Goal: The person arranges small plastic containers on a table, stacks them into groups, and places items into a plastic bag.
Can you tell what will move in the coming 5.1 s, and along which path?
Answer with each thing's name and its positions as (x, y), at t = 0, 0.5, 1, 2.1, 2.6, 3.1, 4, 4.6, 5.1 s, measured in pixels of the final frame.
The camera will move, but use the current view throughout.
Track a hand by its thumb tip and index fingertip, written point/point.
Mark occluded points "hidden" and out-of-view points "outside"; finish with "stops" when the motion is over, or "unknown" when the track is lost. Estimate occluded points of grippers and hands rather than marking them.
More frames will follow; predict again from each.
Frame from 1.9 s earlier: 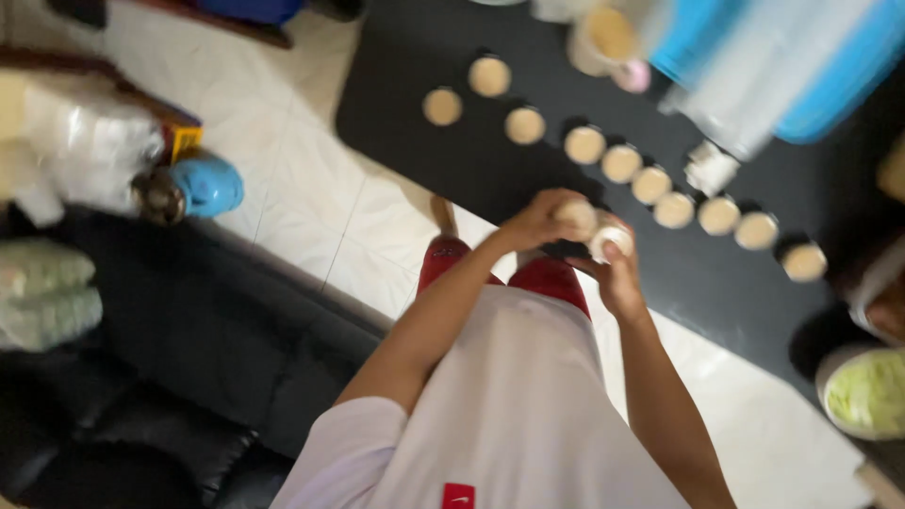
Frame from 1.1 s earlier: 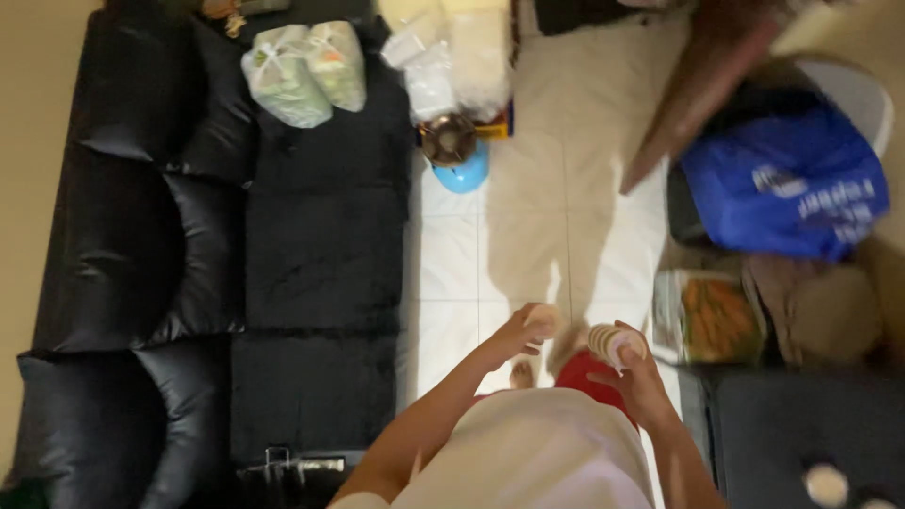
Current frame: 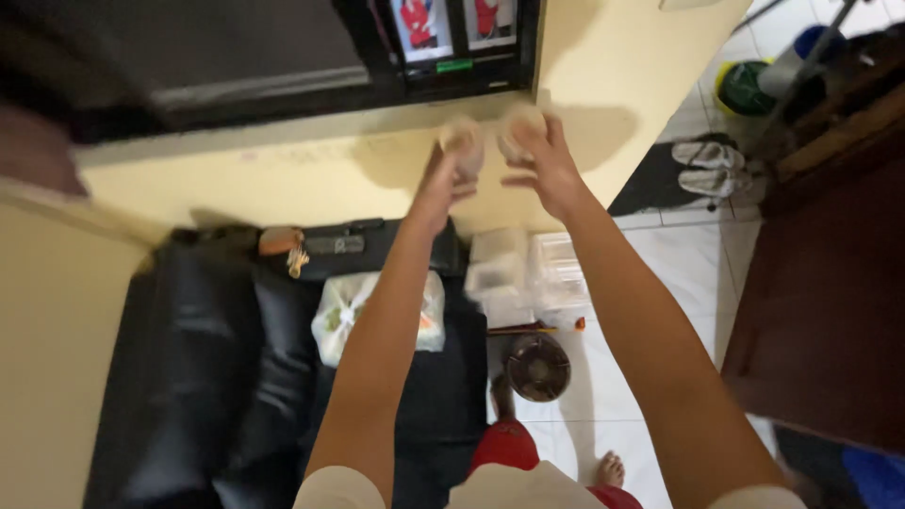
stack of small lidded sauce cups: (461, 144) (467, 72) (481, 71) (477, 64) (477, 64) (477, 64) hidden hidden hidden
stack of small lidded sauce cups: (520, 134) (504, 65) (516, 62) (516, 62) (516, 62) (516, 62) hidden hidden hidden
dark sliding window pane: (212, 57) (212, 57) (212, 57) outside (120, 26) (140, 72) hidden hidden hidden
left hand: (463, 134)/(440, 135) (456, 46)/(477, 67) (470, 41)/(482, 61) (396, 71)/(386, 25) (335, 99)/(327, 53) (582, 480)/(561, 478) outside outside outside
right hand: (516, 125)/(536, 112) (506, 22)/(494, 58) (516, 244)/(529, 225) (592, 435)/(598, 431) unknown

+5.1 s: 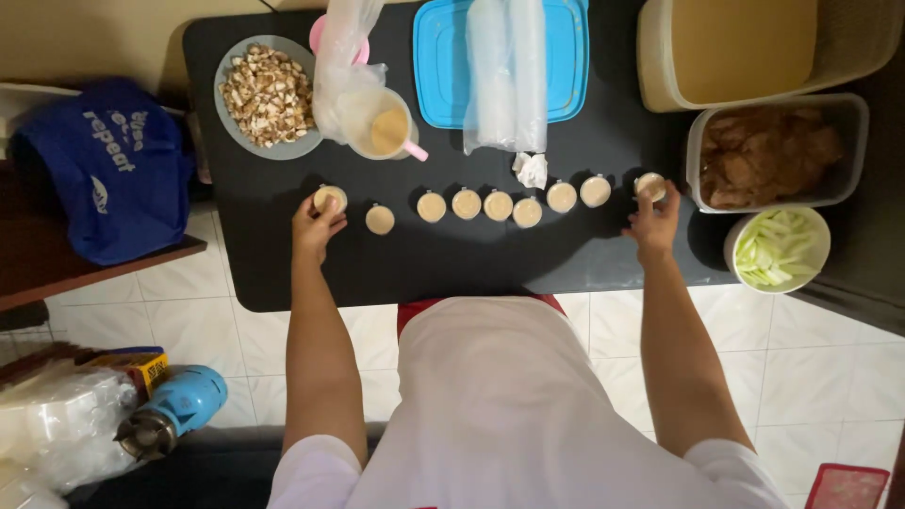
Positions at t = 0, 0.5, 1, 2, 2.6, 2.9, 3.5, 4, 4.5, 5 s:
small lidded sauce cup: (330, 201) (334, 226) (356, 230) (377, 221) (385, 224) (397, 225) (405, 221) (409, 220) (426, 212) (427, 215)
small lidded sauce cup: (651, 187) (632, 201) (597, 189) (569, 198) (565, 194) (569, 198) (565, 193) (566, 192) (565, 191) (539, 217)
left hand: (334, 196)/(319, 191) (338, 225)/(325, 221) (363, 229)/(347, 221) (382, 221)/(366, 212) (392, 229)/(374, 214) (404, 227)/(386, 211) (413, 224)/(394, 206) (417, 224)/(399, 205) (436, 215)/(415, 199) (434, 215)/(412, 195)
right hand: (646, 189)/(666, 181) (633, 195)/(651, 193) (600, 185)/(614, 191) (572, 193)/(580, 187) (561, 192)/(570, 177) (570, 197)/(582, 190) (567, 189)/(578, 181) (567, 189)/(572, 174) (564, 188)/(569, 169) (540, 215)/(544, 196)

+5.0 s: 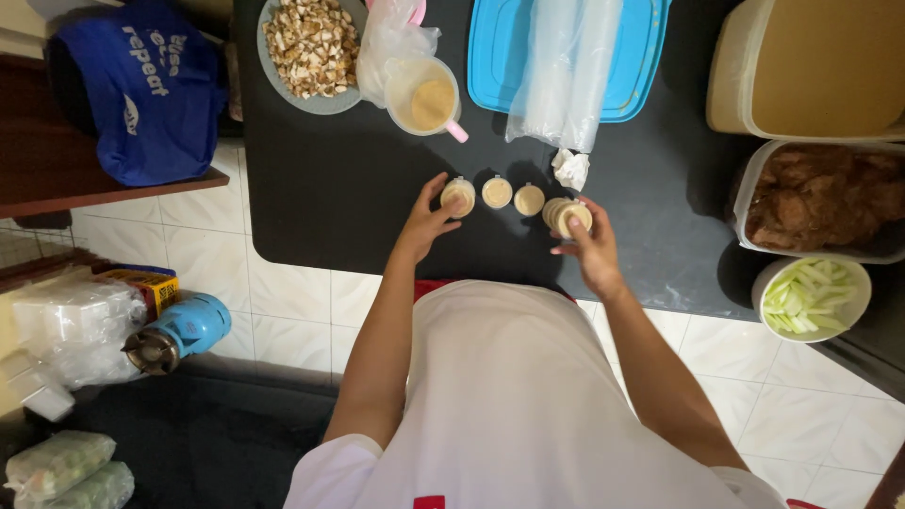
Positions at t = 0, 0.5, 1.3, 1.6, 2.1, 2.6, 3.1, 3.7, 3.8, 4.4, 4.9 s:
small lidded sauce cup: (457, 198) (455, 200) (496, 200) (498, 200) (496, 197) (497, 197) (391, 260) (188, 394) (170, 403) outside outside
small lidded sauce cup: (571, 219) (564, 219) (556, 222) (543, 213) (535, 208) (536, 210) (447, 245) (167, 375) (137, 378) outside outside
left hand: (464, 200)/(445, 173) (459, 201)/(452, 176) (505, 202)/(495, 179) (502, 204)/(491, 177) (503, 199)/(496, 171) (503, 199)/(497, 174) (396, 273)/(391, 241) (180, 397)/(180, 379) (159, 407)/(162, 390) outside outside
right hand: (574, 219)/(581, 199) (570, 218)/(583, 202) (559, 221)/(567, 191) (544, 211)/(551, 181) (533, 205)/(543, 180) (536, 211)/(537, 183) (447, 249)/(446, 223) (151, 387)/(159, 355) (123, 384)/(126, 359) outside outside

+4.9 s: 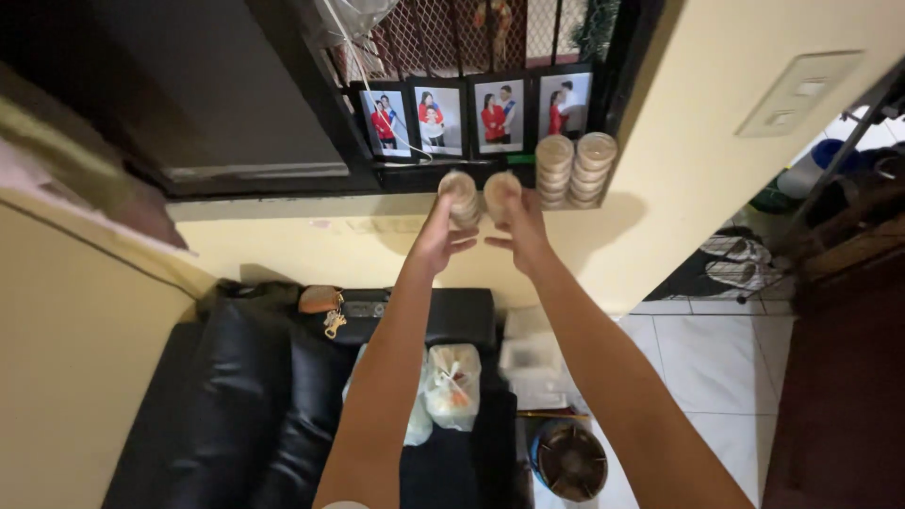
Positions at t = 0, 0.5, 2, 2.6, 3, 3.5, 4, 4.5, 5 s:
small lidded sauce cup: (458, 195) (470, 171) hidden hidden hidden hidden hidden hidden hidden
small lidded sauce cup: (503, 195) (505, 167) hidden hidden hidden hidden hidden hidden hidden
left hand: (458, 185)/(454, 195) (472, 150)/(470, 173) (539, 430)/(536, 418) outside outside unknown
right hand: (507, 188)/(517, 189) (517, 139)/(524, 166) outside outside outside unknown

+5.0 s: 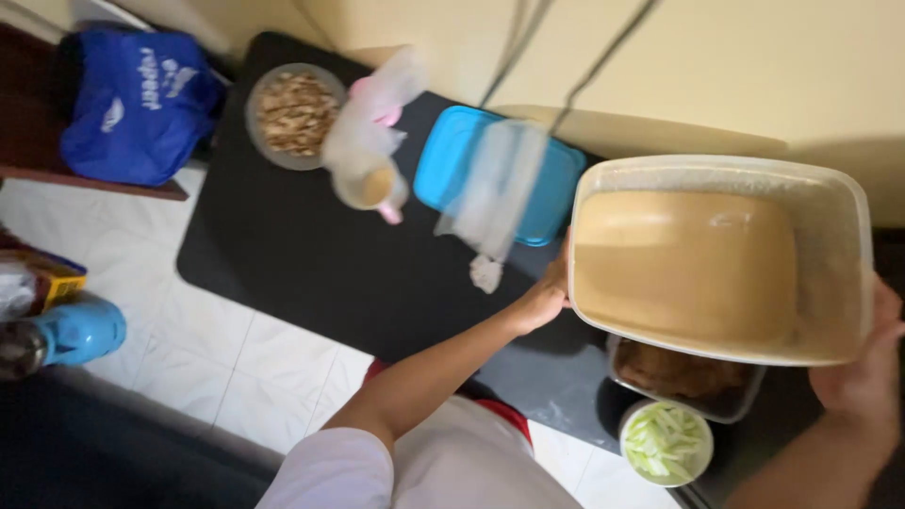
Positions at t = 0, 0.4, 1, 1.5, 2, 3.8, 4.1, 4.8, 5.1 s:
large clear plastic tub of sauce: (718, 259) (570, 277) (488, 246) (470, 236) (473, 237) (483, 205) (477, 203) (472, 238) (454, 248)
left hand: (582, 263)/(577, 223) (421, 292)/(439, 255) (344, 275)/(387, 251) (309, 267)/(369, 250) (316, 275)/(378, 258) (351, 264)/(408, 279) (329, 269)/(392, 260) (352, 281)/(362, 239) (337, 280)/(360, 242)
right hand: (898, 331)/(856, 267) (652, 337)/(647, 274) (492, 266)/(517, 209) (484, 240)/(516, 194) (498, 229)/(527, 179) unknown

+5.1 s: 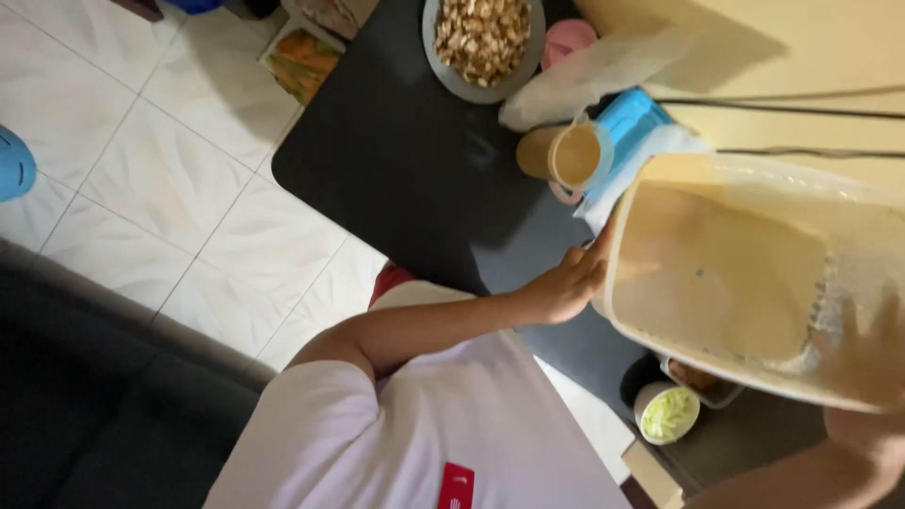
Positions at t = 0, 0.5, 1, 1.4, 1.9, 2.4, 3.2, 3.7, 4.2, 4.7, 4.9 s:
large clear plastic tub of sauce: (756, 276) (744, 266) (794, 314) (871, 319) (830, 290) (803, 287) (793, 295) stops
thin translucent plastic bag: (587, 79) (587, 79) (587, 79) (587, 79) (587, 79) (587, 79) (587, 79) (629, 43) (609, 42) (586, 336) (592, 339)
left hand: (604, 262)/(616, 223) (604, 262)/(606, 217) (669, 305)/(676, 262) (753, 296)/(769, 256) (745, 268)/(751, 237) (720, 267)/(724, 240) (550, 280)/(556, 271) (618, 70)/(597, 44) (541, 72)/(551, 20) (596, 409)/(600, 361) (610, 367)/(610, 358)
right hand: outside/(903, 302) (846, 348)/(829, 285) (897, 392)/(838, 334) outside/(903, 352) (878, 349)/(848, 328) (856, 336)/(823, 319) (620, 269)/(634, 250) (569, 300)/(569, 289) (569, 316)/(566, 300) (582, 343)/(584, 338) (590, 359)/(596, 351)

